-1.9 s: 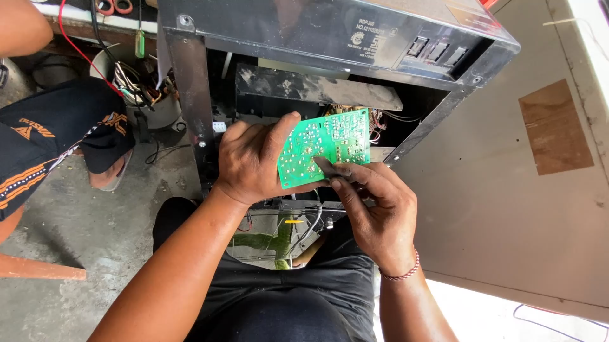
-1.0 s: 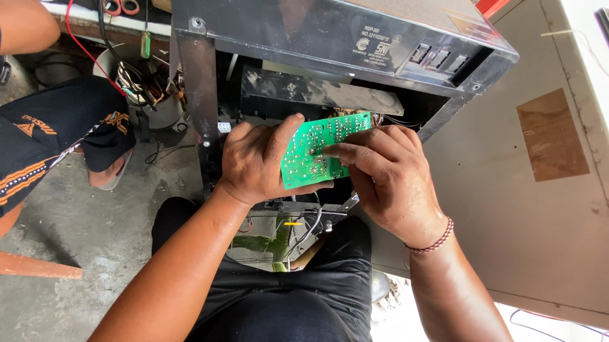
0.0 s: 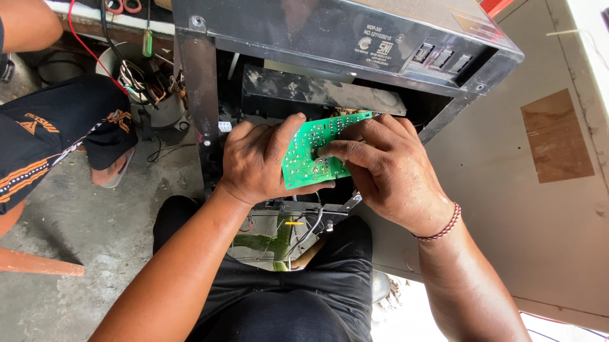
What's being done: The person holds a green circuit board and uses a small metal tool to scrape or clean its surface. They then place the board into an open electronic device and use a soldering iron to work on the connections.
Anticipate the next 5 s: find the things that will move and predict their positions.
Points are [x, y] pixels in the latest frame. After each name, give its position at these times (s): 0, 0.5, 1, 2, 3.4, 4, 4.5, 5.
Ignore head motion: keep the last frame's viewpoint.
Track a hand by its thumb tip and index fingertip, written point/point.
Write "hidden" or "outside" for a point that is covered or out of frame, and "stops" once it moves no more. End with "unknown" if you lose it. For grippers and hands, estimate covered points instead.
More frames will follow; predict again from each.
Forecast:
small flat metal scraper blade: [322, 155] [322, 155] [323, 154] [339, 182] [335, 182] stops
right hand: [349, 151]/[320, 153] [352, 151]/[323, 154] [350, 150]/[322, 154] [343, 193]/[348, 184] [337, 194]/[344, 187] stops

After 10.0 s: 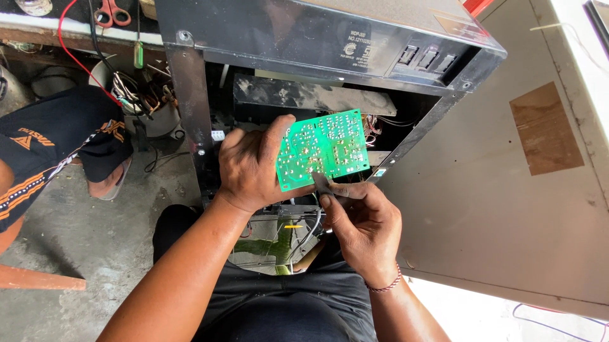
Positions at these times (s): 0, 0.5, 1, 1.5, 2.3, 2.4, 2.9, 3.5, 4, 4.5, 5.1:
small flat metal scraper blade: [323, 186] [322, 185] [325, 185] [323, 185] [324, 184] [324, 184] [320, 182] [337, 180] [331, 187] [332, 186] [329, 179]
right hand: [323, 199]/[331, 190] [323, 199]/[329, 189] [327, 198]/[331, 185] [324, 199]/[330, 187] [327, 197]/[332, 186] [327, 196]/[332, 184] [324, 195]/[331, 183] [337, 191]/[338, 182] [325, 186]/[323, 188] [327, 187]/[327, 186] [327, 179]/[326, 176]

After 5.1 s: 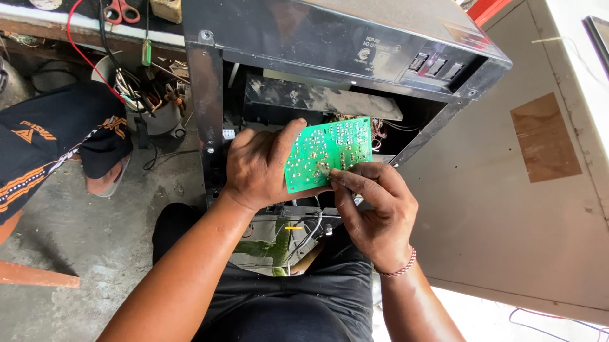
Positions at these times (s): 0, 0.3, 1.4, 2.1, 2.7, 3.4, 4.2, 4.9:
small flat metal scraper blade: [338, 181] [345, 168] [359, 159] [346, 167] [344, 166] stops
right hand: [336, 180]/[335, 177] [343, 169]/[341, 167] [357, 162]/[358, 158] [343, 173]/[350, 167] [342, 175]/[352, 162] stops

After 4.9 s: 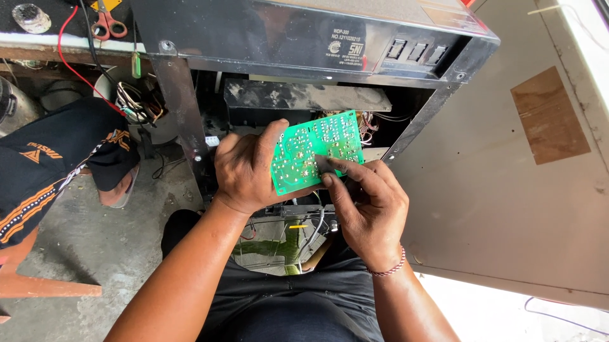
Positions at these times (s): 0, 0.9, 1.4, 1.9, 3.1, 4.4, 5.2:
small flat metal scraper blade: [326, 165] [325, 163] [325, 162] [325, 162] [322, 165] [306, 154] [307, 155]
right hand: [327, 174]/[333, 160] [329, 171]/[334, 159] [327, 171]/[332, 158] [328, 171]/[332, 160] [328, 173]/[330, 152] [322, 153]/[303, 152] [319, 154]/[305, 151]

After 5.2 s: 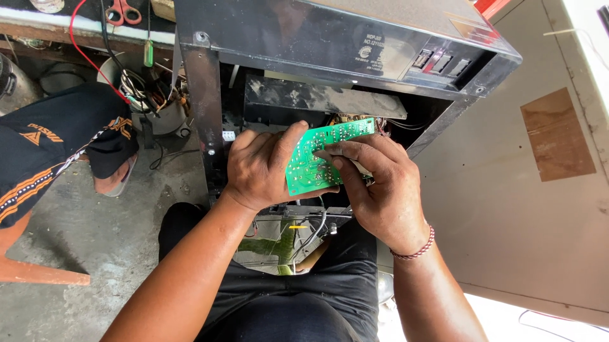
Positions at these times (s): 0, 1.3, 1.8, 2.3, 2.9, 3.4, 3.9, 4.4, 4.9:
small flat metal scraper blade: [326, 157] [333, 175] [333, 175] [341, 176] [340, 179] [346, 185] [340, 185] stops
right hand: [339, 156]/[325, 153] [334, 186]/[335, 172] [334, 184]/[332, 170] [343, 187]/[349, 171] [340, 189]/[348, 173] [341, 190]/[346, 182] [339, 191]/[335, 182] [334, 188]/[336, 180] [334, 191]/[335, 185]

